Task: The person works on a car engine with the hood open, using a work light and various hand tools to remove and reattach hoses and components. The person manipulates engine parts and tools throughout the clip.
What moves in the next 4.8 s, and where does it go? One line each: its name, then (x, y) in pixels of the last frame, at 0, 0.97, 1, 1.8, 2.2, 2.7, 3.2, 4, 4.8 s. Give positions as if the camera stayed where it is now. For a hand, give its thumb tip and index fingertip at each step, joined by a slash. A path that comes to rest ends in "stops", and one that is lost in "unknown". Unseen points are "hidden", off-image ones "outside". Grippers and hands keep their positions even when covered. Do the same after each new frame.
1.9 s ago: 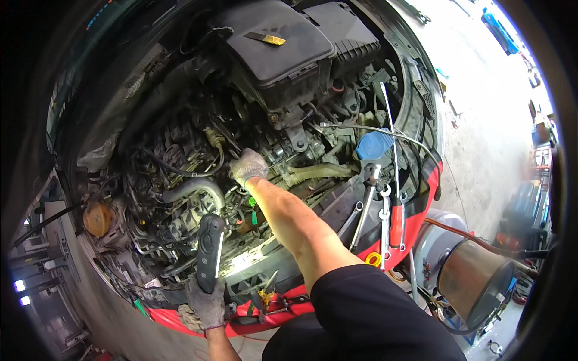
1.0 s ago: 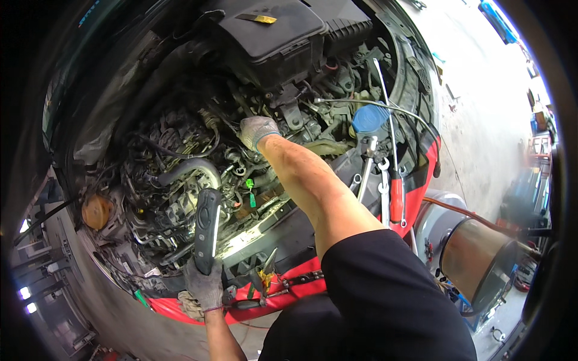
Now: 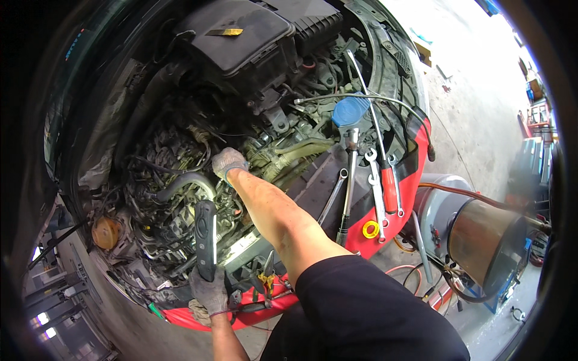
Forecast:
slim metal wrench: hidden (207, 154) (208, 155) (220, 145) hidden hidden hidden hidden hidden
right hand: (216, 162)/(219, 165) (211, 163)/(215, 165) (210, 165)/(212, 169) (228, 164)/(230, 163) (214, 166)/(219, 163) (215, 167)/(221, 161) (215, 163)/(215, 163) (209, 165)/(214, 161) (208, 164)/(211, 163)

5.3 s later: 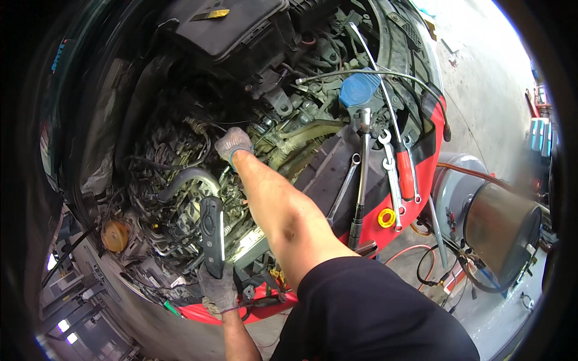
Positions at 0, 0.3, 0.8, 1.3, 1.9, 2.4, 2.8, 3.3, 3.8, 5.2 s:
black handheld work light: (212, 236) (213, 234) (215, 236) (213, 234) (214, 235) (218, 236) (221, 233) (224, 224) (226, 235) (232, 232)
slim metal wrench: (218, 129) (219, 125) (228, 119) (220, 126) (218, 125) (226, 124) (228, 124) (236, 109) hidden hidden
right hand: (222, 143)/(226, 143) (225, 144)/(231, 141) (243, 125)/(243, 124) (229, 141)/(231, 140) (231, 134)/(235, 141) (241, 129)/(244, 126) (234, 129)/(244, 122) (251, 120)/(253, 116) (250, 120)/(262, 113) (226, 152)/(229, 132)

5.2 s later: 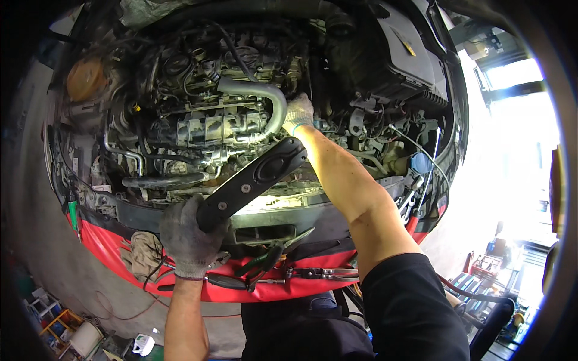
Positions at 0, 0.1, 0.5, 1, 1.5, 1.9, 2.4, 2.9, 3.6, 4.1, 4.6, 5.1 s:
slim metal wrench: hidden hidden (321, 92) (319, 96) (310, 102) hidden hidden hidden (316, 96) (312, 100) (306, 114) (300, 103)
right hand: (276, 112)/(292, 101) (284, 108)/(296, 103) (322, 102)/(330, 94) (319, 105)/(325, 101) (314, 118)/(317, 121) (286, 117)/(291, 113) (283, 118)/(284, 111) (280, 109)/(279, 103) (316, 101)/(317, 106) (315, 104)/(314, 112) (311, 127)/(308, 130) (302, 119)/(304, 120)

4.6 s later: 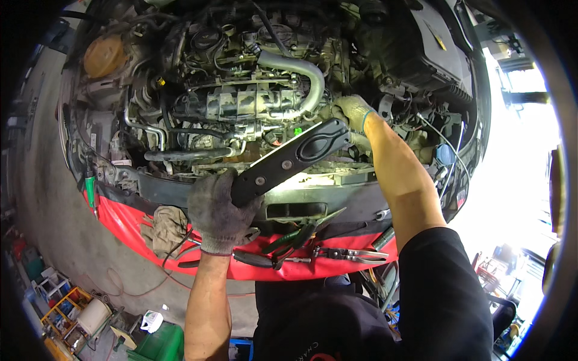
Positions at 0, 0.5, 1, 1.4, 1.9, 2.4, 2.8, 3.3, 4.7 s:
black handheld work light: (291, 161) (289, 159) (288, 162) (285, 160) (282, 159) (283, 160) (279, 160) (280, 160) (288, 162)
slim metal wrench: (332, 96) (326, 84) hidden hidden hidden hidden hidden (338, 83) (330, 82)
right hand: (337, 108)/(334, 112) (329, 101)/(330, 102) (310, 93)/(318, 95) (317, 89)/(321, 92) (311, 90)/(317, 92) (315, 97)/(316, 90) (311, 77)/(317, 80) (344, 86)/(352, 90) (335, 105)/(330, 91)

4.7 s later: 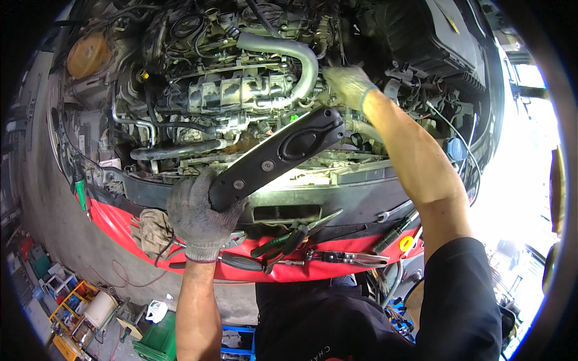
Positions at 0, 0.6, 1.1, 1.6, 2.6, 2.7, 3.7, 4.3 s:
slim metal wrench: (327, 65) (329, 69) (331, 77) (333, 67) hidden hidden (338, 68) (331, 68)
right hand: (333, 91)/(327, 75) (334, 88)/(336, 81) (341, 91)/(341, 92) (350, 86)/(350, 86) (308, 70)/(309, 71) (307, 74)/(309, 73) (349, 76)/(358, 77) (337, 78)/(333, 84)

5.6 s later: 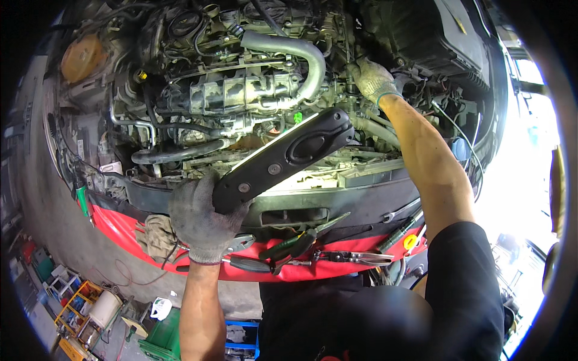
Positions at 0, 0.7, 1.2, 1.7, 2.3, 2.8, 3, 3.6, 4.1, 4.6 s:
black handheld work light: (283, 160) (261, 123) (260, 120) (256, 117) (258, 115) (256, 113) stops
slim metal wrench: (348, 58) (342, 83) (343, 76) (346, 69) (349, 62) (341, 61) (342, 60) (346, 67) (337, 62) (330, 60)
left hand: (246, 202)/(212, 173) (217, 163)/(195, 137) (223, 160)/(193, 133) (220, 159)/(194, 132) (223, 159)/(193, 133) (221, 156)/(196, 131) (221, 157)/(196, 132) (223, 159)/(192, 133) stops
right hand: (350, 66)/(358, 64) (343, 89)/(353, 93) (351, 91)/(350, 101) (323, 71)/(320, 71) (355, 70)/(360, 67) (344, 71)/(349, 76) (346, 67)/(353, 68) (355, 75)/(363, 70) (342, 73)/(341, 87) (328, 66)/(331, 73)

